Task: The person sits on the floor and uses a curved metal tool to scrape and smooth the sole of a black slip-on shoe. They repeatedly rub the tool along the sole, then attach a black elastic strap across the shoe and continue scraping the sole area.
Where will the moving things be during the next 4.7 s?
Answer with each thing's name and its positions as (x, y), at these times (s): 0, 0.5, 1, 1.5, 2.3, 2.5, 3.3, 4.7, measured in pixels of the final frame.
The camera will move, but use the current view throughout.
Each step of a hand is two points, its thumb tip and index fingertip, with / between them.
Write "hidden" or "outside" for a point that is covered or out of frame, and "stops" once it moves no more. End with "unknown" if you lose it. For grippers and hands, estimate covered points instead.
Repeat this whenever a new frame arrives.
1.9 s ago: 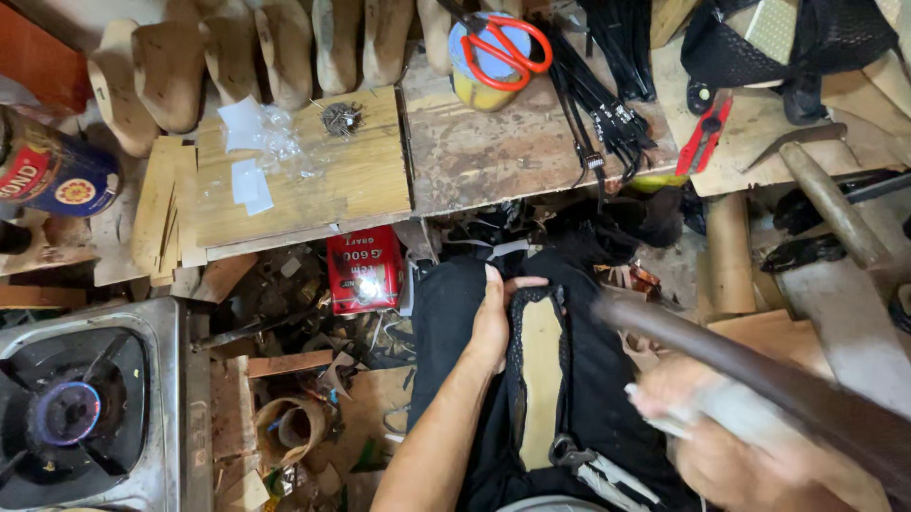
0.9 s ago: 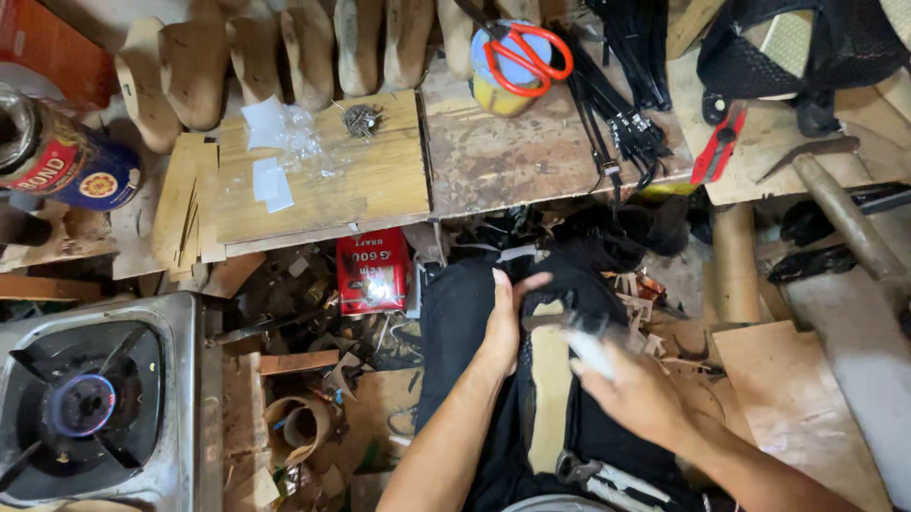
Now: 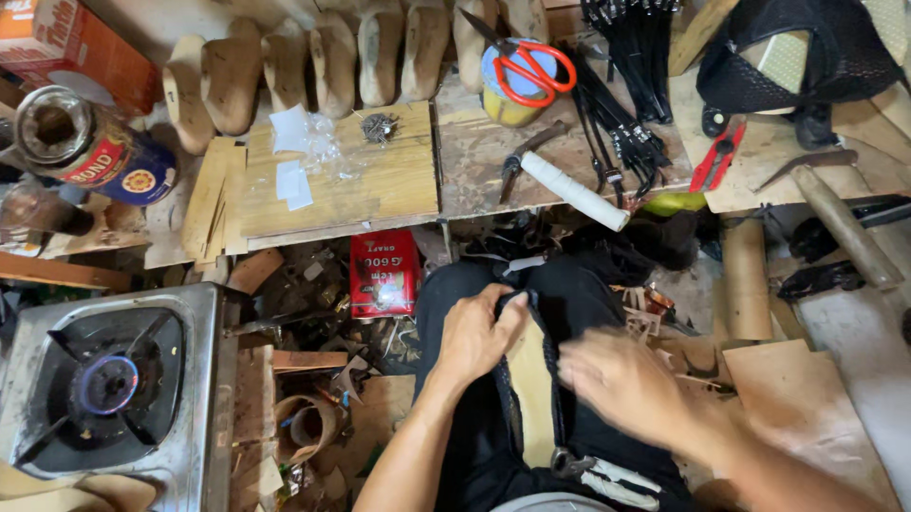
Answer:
black mesh shoe on a last with tan sole: (531, 381) (572, 378) (609, 371) (625, 373) (595, 369) (597, 365) (621, 412) (553, 344)
metal pincers with white-wrapped handles: (598, 475) (659, 441) (665, 395) (682, 383) (503, 100) (489, 108) (692, 396) (624, 371)
left hand: (523, 299)/(510, 294) (574, 331)/(568, 299) (600, 328)/(600, 293) (641, 335)/(631, 304) (579, 290)/(585, 287) (583, 291)/(586, 287) (622, 381)/(608, 339) (540, 342)/(542, 309)
right hand: (567, 376)/(569, 351) (668, 429)/(659, 414) (661, 409)/(636, 415) (680, 407)/(676, 414) (487, 121)/(472, 72) (493, 117)/(463, 68) (688, 410)/(682, 407) (616, 365)/(589, 318)

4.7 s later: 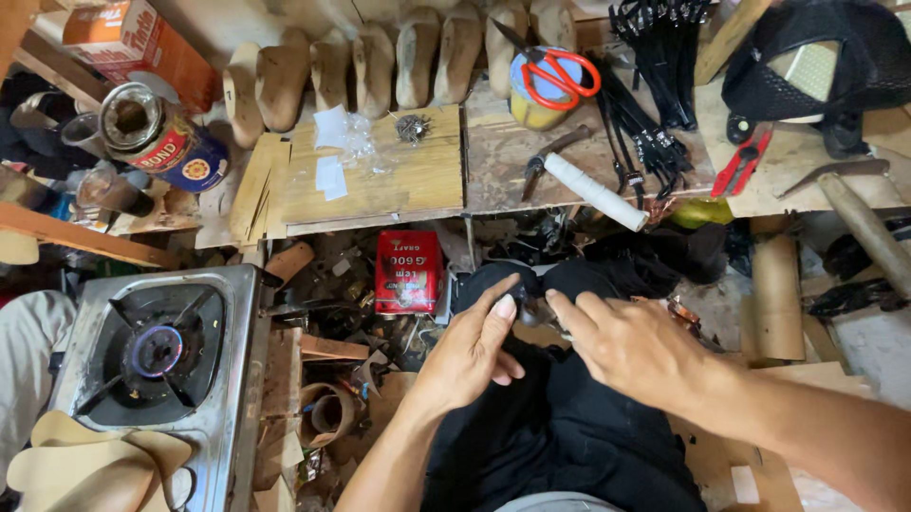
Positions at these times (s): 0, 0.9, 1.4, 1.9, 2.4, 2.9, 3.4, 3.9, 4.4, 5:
black mesh shoe on a last with tan sole: (521, 313) (544, 341) (551, 354) (544, 361) (543, 364) (546, 371) (546, 372) (539, 371) (545, 372) (548, 374)
metal pincers with white-wrapped handles: (572, 327) (596, 356) (606, 379) (573, 383) (583, 395) (585, 392) (586, 406) (592, 407) (581, 413) (594, 422)
left hand: (507, 307)/(516, 283) (540, 343)/(545, 306) (553, 367)/(545, 322) (530, 350)/(530, 313) (528, 369)/(533, 324) (535, 371)/(539, 323) (531, 378)/(532, 340) (530, 386)/(530, 341) (534, 379)/(535, 336) (541, 403)/(538, 352)
right hand: (582, 340)/(559, 293) (600, 364)/(577, 312) (609, 409)/(584, 364) (571, 397)/(560, 339) (584, 416)/(562, 355) (603, 409)/(574, 353) (578, 423)/(565, 380) (582, 421)/(565, 384) (582, 421)/(565, 366) (589, 441)/(573, 416)

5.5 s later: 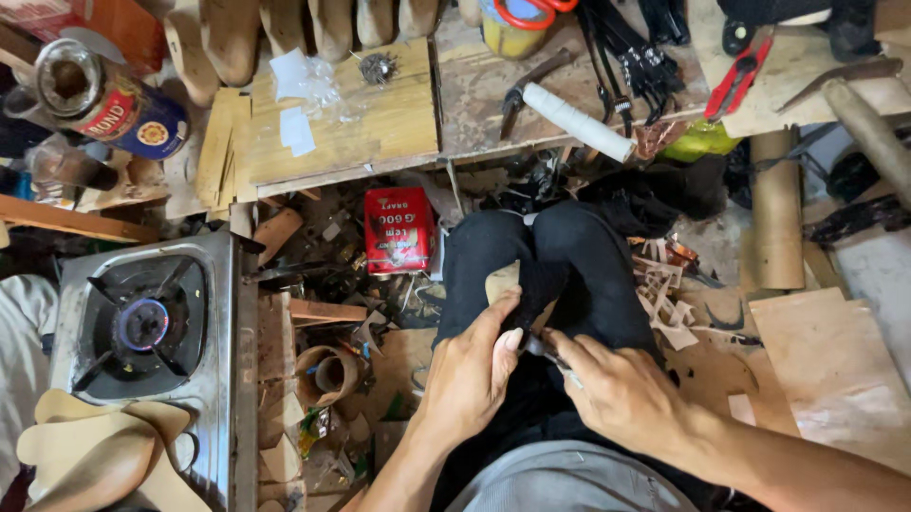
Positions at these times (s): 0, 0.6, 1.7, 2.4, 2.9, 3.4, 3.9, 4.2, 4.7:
black mesh shoe on a last with tan sole: (525, 313) (528, 317) (519, 310) (520, 315) (516, 312) (516, 309) (509, 314) (506, 312) (490, 320)
metal pincers with white-wrapped handles: (564, 366) (578, 376) (555, 354) (562, 378) (560, 355) (548, 357) (564, 340) (572, 350) (545, 401)
left hand: (514, 334)/(511, 293) (524, 358)/(519, 311) (503, 334)/(506, 289) (508, 348)/(503, 302) (506, 344)/(505, 295) (504, 332)/(502, 298) (486, 335)/(485, 288) (479, 333)/(479, 285) (446, 321)/(466, 291)
right hand: (566, 375)/(548, 332) (575, 390)/(557, 393) (570, 377)/(538, 326) (559, 389)/(540, 385) (548, 370)/(541, 366) (547, 373)/(556, 369) (541, 342)/(536, 335) (543, 346)/(535, 342) (527, 404)/(546, 394)

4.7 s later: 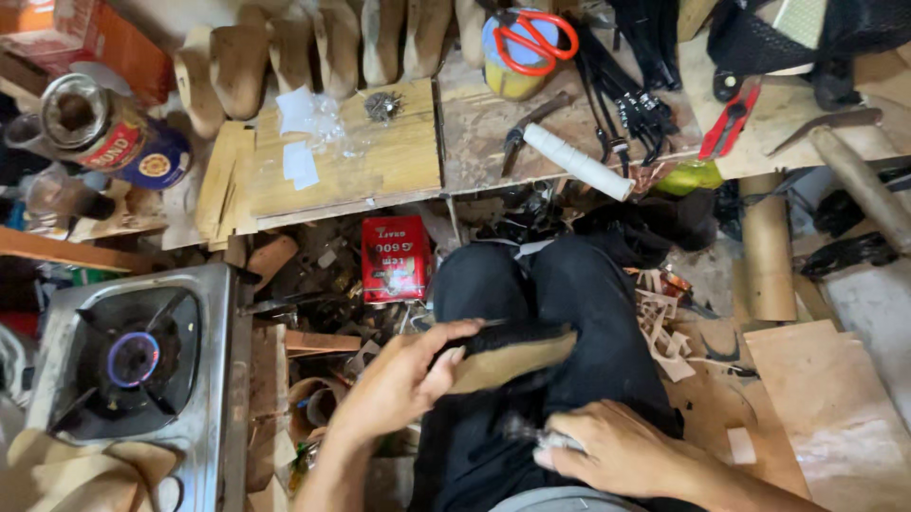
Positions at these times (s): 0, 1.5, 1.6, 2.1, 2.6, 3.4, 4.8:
black mesh shoe on a last with tan sole: (498, 358) (554, 351) stops
hammer with white-wrapped handle: (562, 154) (743, 369) (619, 334) (613, 306) (635, 283) (650, 287) (608, 237)
left hand: (454, 359)/(474, 328) (566, 268)/(569, 264) (567, 264)/(568, 258) (539, 235)/(568, 260) (541, 237)/(568, 256) (530, 231)/(564, 254) (538, 229)/(566, 248)
right hand: (534, 444)/(553, 433) (709, 383)/(694, 354) (603, 351)/(609, 333) (604, 327)/(615, 315) (627, 309)/(630, 280) (625, 306)/(625, 281) (600, 257)/(608, 229)

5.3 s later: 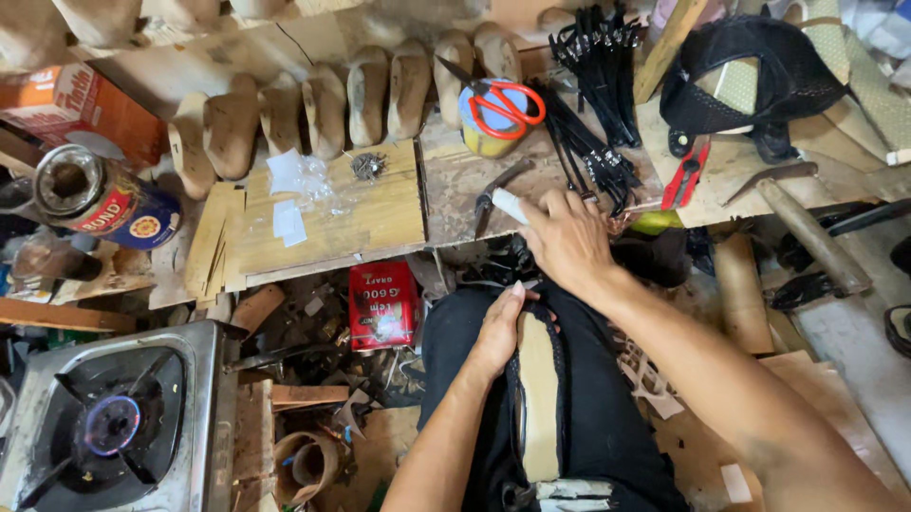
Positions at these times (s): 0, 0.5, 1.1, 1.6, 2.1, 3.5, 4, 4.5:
black mesh shoe on a last with tan sole: (538, 390) (532, 391) (527, 386) (550, 375) (565, 424) (559, 433) (532, 416) (564, 426)
hammer with white-wrapped handle: (514, 208) (530, 217) stops
metal pincers with white-wrapped handles: (558, 495) (558, 495) (558, 495) (558, 495) (558, 495) (558, 495) outside (621, 473)
left hand: (522, 276)/(545, 289) (511, 281)/(532, 289) (500, 291)/(529, 302) (399, 341)/(470, 303) (569, 441)/(559, 349) (559, 432)/(554, 355) (533, 383)/(510, 323) (572, 401)/(547, 332)
right hand: (520, 229)/(516, 200) (570, 507)/(576, 497) (620, 498)/(615, 470) (626, 396)/(652, 334) (572, 419)/(565, 345) (565, 418)/(562, 374) outside/(616, 488) (626, 496)/(621, 476)

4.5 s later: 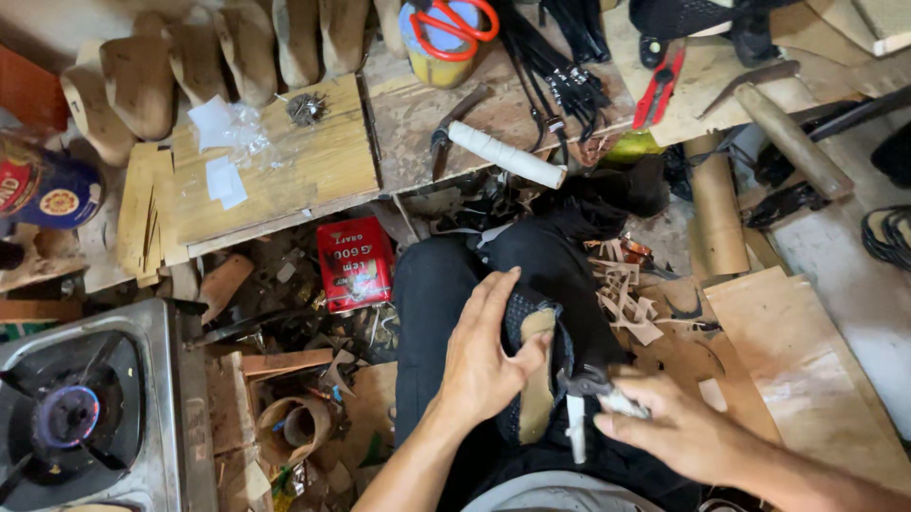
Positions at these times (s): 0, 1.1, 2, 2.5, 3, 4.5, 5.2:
black mesh shoe on a last with tan sole: (535, 364) (549, 354) (541, 366) (541, 365) (544, 364) (499, 297) (509, 295)
metal pincers with white-wrapped handles: (598, 402) (595, 337) (602, 349) (654, 289) (613, 300) (522, 359) (516, 344)
left hand: (543, 338)/(513, 270) (558, 335)/(531, 268) (549, 336)/(535, 277) (549, 335)/(531, 278) (545, 337)/(530, 276) (476, 346)/(470, 306) (488, 324)/(491, 289)
right hand: (603, 424)/(598, 405) (580, 348)/(585, 334) (597, 357)/(581, 362) (620, 304)/(627, 300) (592, 315)/(599, 301) (525, 374)/(509, 340) (534, 367)/(525, 331)

